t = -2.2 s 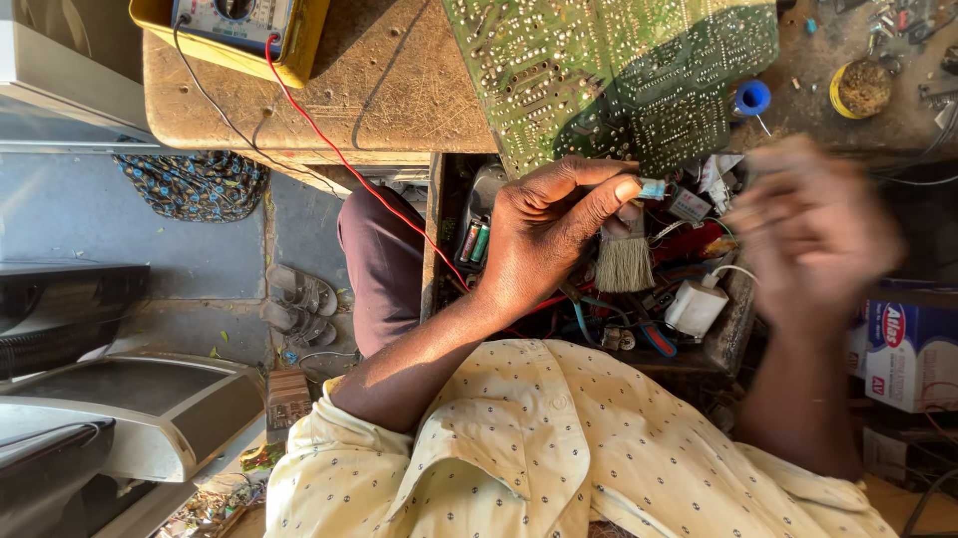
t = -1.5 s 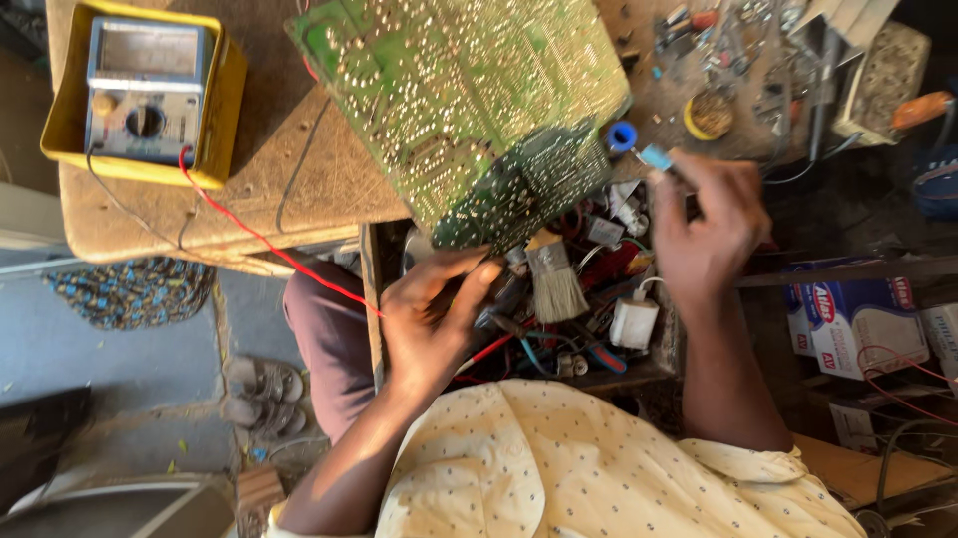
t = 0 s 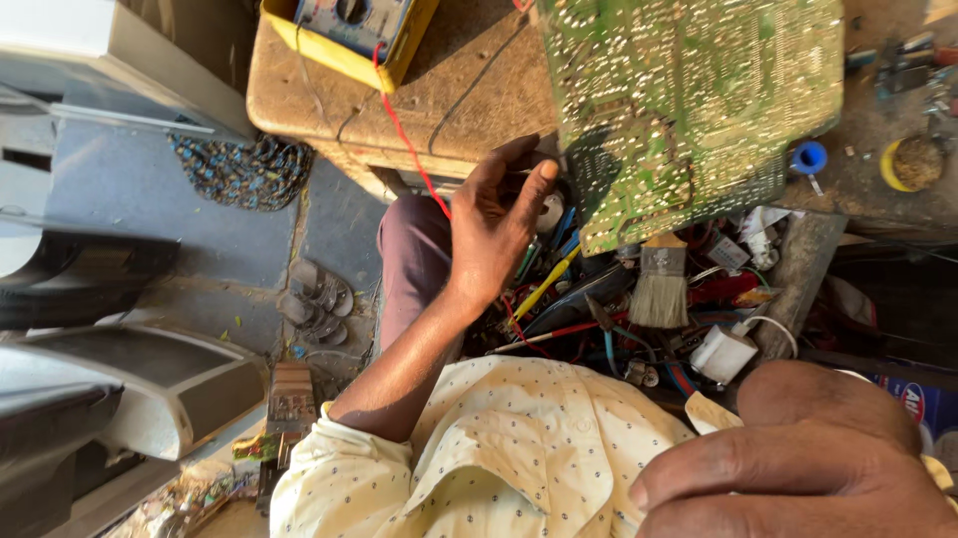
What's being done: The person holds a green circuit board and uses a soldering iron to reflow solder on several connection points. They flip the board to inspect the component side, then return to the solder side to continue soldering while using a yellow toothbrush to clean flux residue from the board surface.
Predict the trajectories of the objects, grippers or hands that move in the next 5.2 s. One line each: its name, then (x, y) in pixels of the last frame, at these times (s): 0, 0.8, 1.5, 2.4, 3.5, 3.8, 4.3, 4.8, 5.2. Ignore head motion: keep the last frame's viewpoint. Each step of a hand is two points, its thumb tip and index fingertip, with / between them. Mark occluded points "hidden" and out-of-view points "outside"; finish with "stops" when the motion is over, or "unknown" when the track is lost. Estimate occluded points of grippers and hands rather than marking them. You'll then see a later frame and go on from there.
green circuit board: (689, 97) (693, 70) (691, 64) (776, 130) (758, 199) (750, 200) (741, 194) (747, 200) (741, 208)
left hand: (550, 171)/(535, 140) (553, 82)/(558, 61) (550, 102)/(541, 59) (628, 255)/(662, 214) (653, 291)/(644, 278) (655, 281)/(624, 255) (647, 288)/(606, 244) (642, 274)/(643, 260) (643, 289)/(634, 251)
right hand: (692, 523)/(678, 515) (850, 44)/outside (831, 34)/outside (872, 52)/outside outside outside outside/(945, 131) outside/(944, 116) outside

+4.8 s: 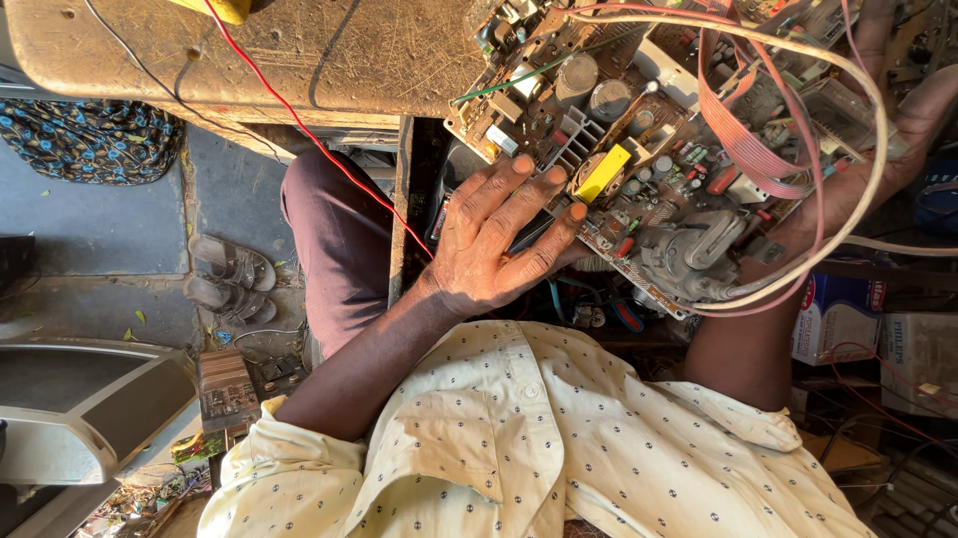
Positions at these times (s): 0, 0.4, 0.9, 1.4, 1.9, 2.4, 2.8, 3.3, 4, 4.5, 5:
green circuit board: (681, 142) (674, 149) (674, 143) (673, 148) (669, 145) (673, 142) (682, 159) outside (564, 33) stops
left hand: (575, 228)/(576, 217) (577, 244)/(566, 209) (556, 236)/(563, 206) (526, 217)/(534, 207) (547, 244)/(505, 213) (546, 248)/(516, 201) (555, 244)/(527, 158) (476, 42)/outside outside outside (450, 88)/(458, 67)
right hand: (924, 114)/(867, 35) (911, 108)/(886, 48) (918, 103)/(889, 7) (905, 86)/outside (886, 146)/(881, 50) (896, 161)/(899, 66) outside outside outside (518, 211)/(561, 139) (546, 208)/(604, 140)

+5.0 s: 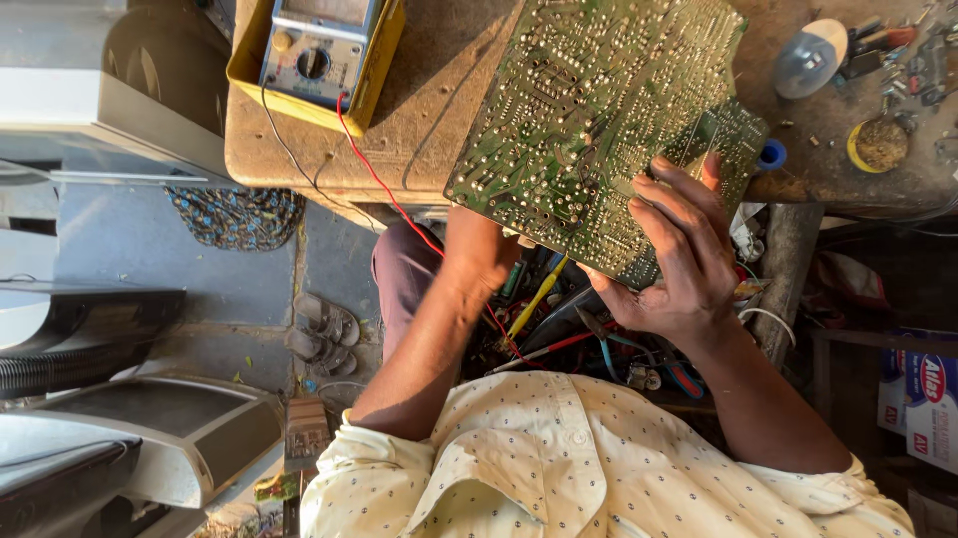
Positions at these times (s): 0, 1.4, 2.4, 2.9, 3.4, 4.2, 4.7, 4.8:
green circuit board: (606, 127) (569, 144) (628, 126) (632, 127) (633, 128) (626, 127) stops
soldering iron: hidden hidden hidden (901, 104) (867, 90) (858, 67) (846, 73) (844, 76)
left hand: (512, 170)/(519, 154) (532, 163)/(573, 152) (551, 171)/(604, 150) (551, 167)/(609, 155) (558, 164)/(609, 145) (550, 165)/(602, 145) (548, 161)/(603, 137) (551, 160)/(605, 135)
right hand: (587, 261)/(634, 205) outside outside outside (921, 48)/(915, 78) (897, 35)/(894, 36) (883, 42)/(889, 32) (878, 44)/(885, 41)

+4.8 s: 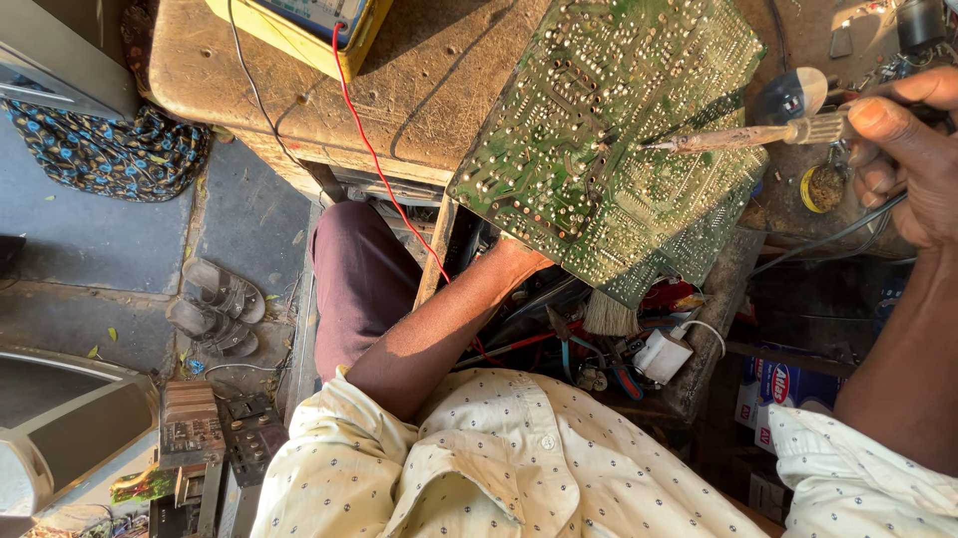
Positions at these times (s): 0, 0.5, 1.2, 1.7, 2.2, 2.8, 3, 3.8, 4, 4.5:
soldering iron: (811, 130) (804, 162) (828, 179) (808, 177) (827, 168) (819, 144) (813, 152) (798, 161) stops
left hand: (539, 158)/(595, 143) (536, 160)/(588, 144) (530, 163)/(582, 154) (547, 172)/(593, 152) (542, 162)/(593, 145) (542, 165)/(591, 146) (534, 162)/(589, 147) (601, 234)/(611, 195) (595, 231)/(605, 188) (548, 173)/(598, 156)
right hand: (863, 110)/(865, 109) (868, 143)/(865, 153) (897, 165)/(877, 190) (873, 163)/(857, 179) (888, 161)/(883, 171) (828, 145)/(819, 125) (847, 152)/(823, 122) (852, 194)/(839, 182) (842, 185)/(830, 154) (853, 201)/(843, 186)

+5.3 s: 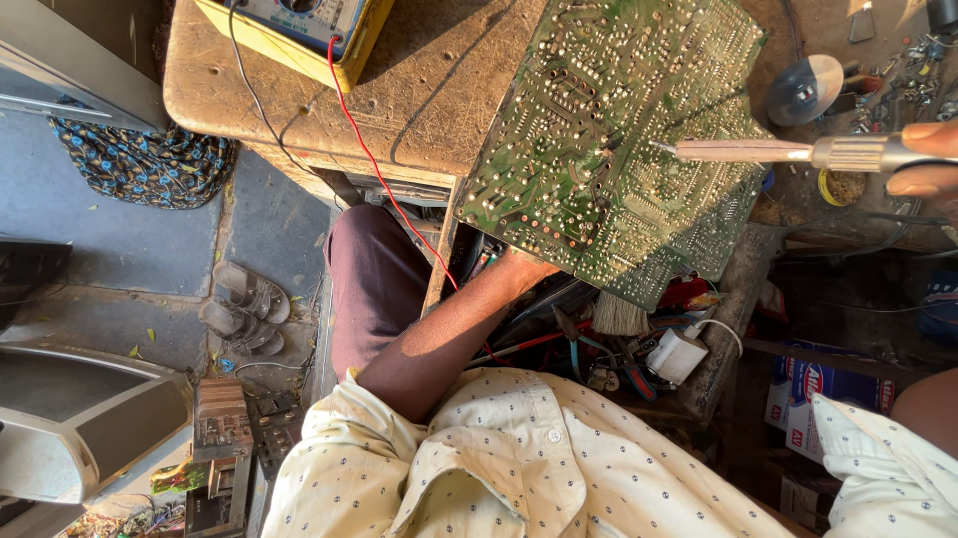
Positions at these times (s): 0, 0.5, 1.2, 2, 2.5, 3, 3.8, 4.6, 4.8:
green circuit board: (617, 143) (618, 145) (613, 148) (611, 148) (570, 156) (601, 149) (651, 108) (600, 149) (600, 149)
soldering iron: (846, 152) (842, 161) (802, 160) (929, 212) outside hidden hidden hidden hidden
left hand: (544, 168)/(597, 154) (540, 170)/(593, 156) (534, 167)/(596, 152) (537, 180)/(585, 163) (508, 196)/(543, 176) (566, 228)/(578, 194) (564, 256)/(561, 240) (608, 292)/(613, 261) (611, 295)/(616, 265)
right hand: (869, 179)/(867, 166) (874, 171)/(863, 150) (858, 199)/(846, 190) unknown

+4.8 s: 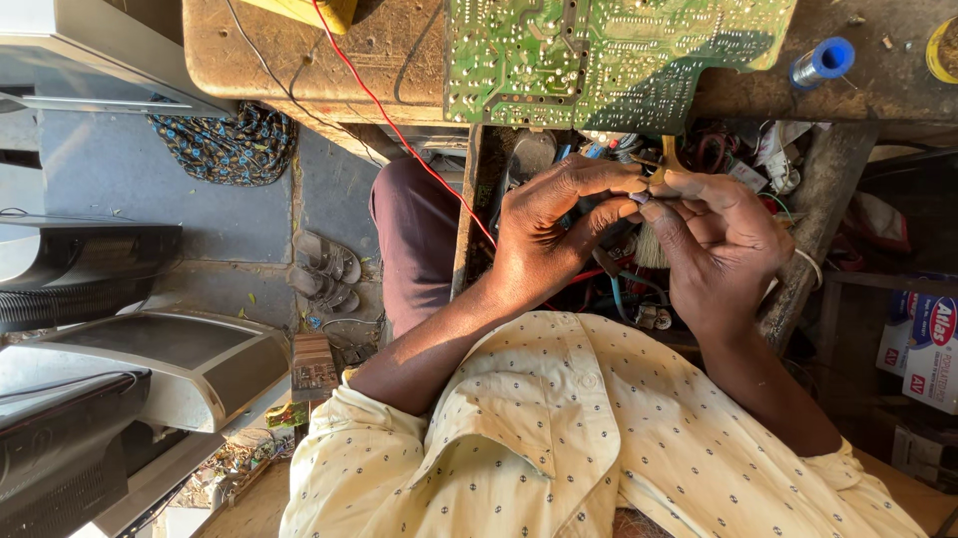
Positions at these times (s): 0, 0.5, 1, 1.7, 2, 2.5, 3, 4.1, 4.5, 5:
small dark capacitor: (641, 196) (646, 204) (648, 227) (647, 222) (646, 224) hidden hidden hidden hidden hidden
left hand: (634, 215)/(635, 180) (630, 215)/(637, 188) (633, 246)/(629, 191) (623, 224)/(638, 208) (617, 230)/(634, 215) (574, 240)/(579, 224) (550, 244)/(567, 220) (580, 177)/(580, 152) (590, 178)/(587, 152) (532, 140)/(494, 109)
right hand: (654, 208)/(676, 181) (654, 213)/(682, 203) (658, 234)/(729, 208) (657, 233)/(666, 218) (660, 229)/(666, 218) (724, 192)/(719, 184) unknown

